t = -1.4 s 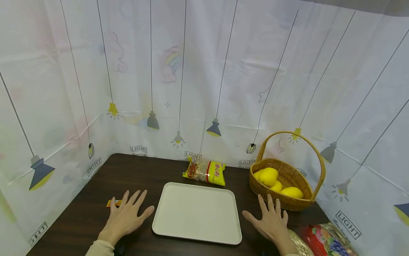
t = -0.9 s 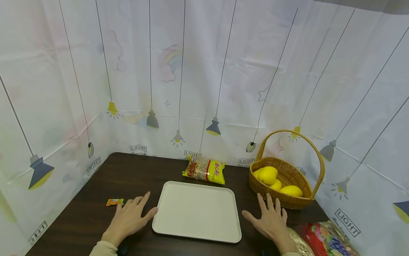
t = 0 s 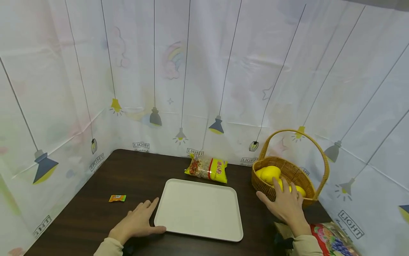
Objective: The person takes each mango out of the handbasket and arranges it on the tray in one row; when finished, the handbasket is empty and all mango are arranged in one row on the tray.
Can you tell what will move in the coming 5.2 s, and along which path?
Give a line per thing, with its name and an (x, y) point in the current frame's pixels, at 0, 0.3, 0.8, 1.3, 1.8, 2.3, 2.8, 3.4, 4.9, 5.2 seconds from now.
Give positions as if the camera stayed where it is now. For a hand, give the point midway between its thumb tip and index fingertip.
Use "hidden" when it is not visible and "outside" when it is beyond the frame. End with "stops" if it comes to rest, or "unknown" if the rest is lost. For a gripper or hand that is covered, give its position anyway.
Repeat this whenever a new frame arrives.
yellow mango: (270, 174) (270, 174) (270, 174) (270, 174) (270, 173) (269, 173) (267, 170) (250, 172) (194, 193) (187, 192)
right hand: (271, 183) (275, 179) (278, 173) (274, 171) (273, 170) (272, 170) (269, 166) (253, 169) (199, 191) (193, 189)

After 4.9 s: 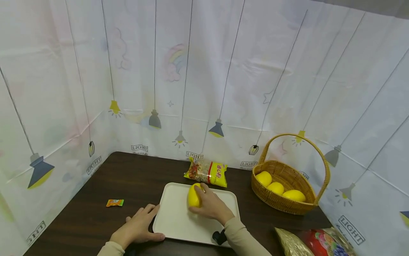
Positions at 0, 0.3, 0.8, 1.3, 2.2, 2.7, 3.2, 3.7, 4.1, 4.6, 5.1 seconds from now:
yellow mango: (194, 197) (187, 196) (179, 194) (172, 194) stops
right hand: (199, 195) (192, 193) (184, 191) (177, 191) (174, 193) (177, 190) (191, 182) (219, 177) (241, 175) (270, 176) (289, 178)

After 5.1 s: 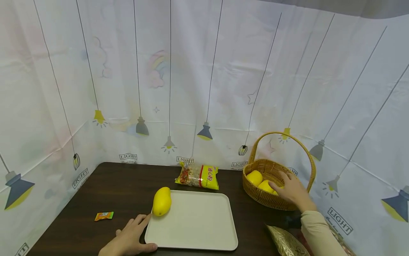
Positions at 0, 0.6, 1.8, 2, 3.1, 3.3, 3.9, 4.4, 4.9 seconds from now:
yellow mango: (283, 191) (283, 191) (283, 191) (283, 191) (280, 189) (280, 188) (280, 175) (273, 171) (260, 172)
right hand: (278, 175) (284, 180) (280, 183) (279, 183) (279, 183) (279, 182) (278, 172) (273, 167) (262, 168)

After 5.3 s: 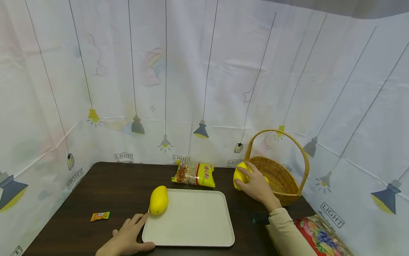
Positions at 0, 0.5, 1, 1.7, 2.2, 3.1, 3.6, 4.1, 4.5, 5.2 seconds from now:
yellow mango: (241, 176) (215, 185) (197, 193) (182, 197) (178, 198) stops
right hand: (242, 172) (217, 183) (199, 190) (185, 195) (181, 193) (178, 196) (178, 195) (187, 191) (208, 181) (252, 170)

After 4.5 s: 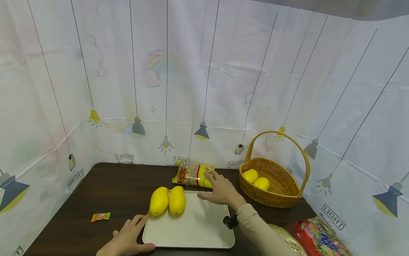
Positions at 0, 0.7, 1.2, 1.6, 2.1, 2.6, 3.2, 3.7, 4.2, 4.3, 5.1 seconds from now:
yellow mango: (261, 184) (261, 184) (261, 184) (261, 184) (261, 184) (261, 182) (262, 182) (262, 182) (262, 182) (262, 182) (265, 175)
right hand: (208, 182) (253, 171) (260, 174) (261, 175) (262, 177) (263, 178) (262, 177) (262, 178) (263, 178) (263, 178) (269, 169)

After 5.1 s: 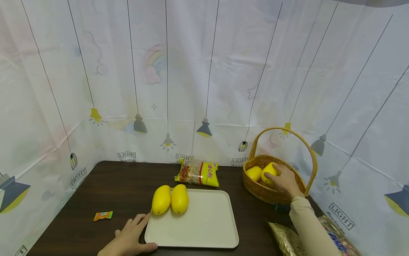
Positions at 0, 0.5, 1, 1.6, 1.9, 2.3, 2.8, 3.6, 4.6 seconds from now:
yellow mango: (270, 174) (265, 167) (254, 167) (244, 172) (233, 176) (217, 185) (205, 194) (199, 201) (198, 202)
right hand: (274, 167) (269, 162) (260, 162) (250, 167) (240, 171) (222, 180) (210, 188) (204, 194) (203, 195)

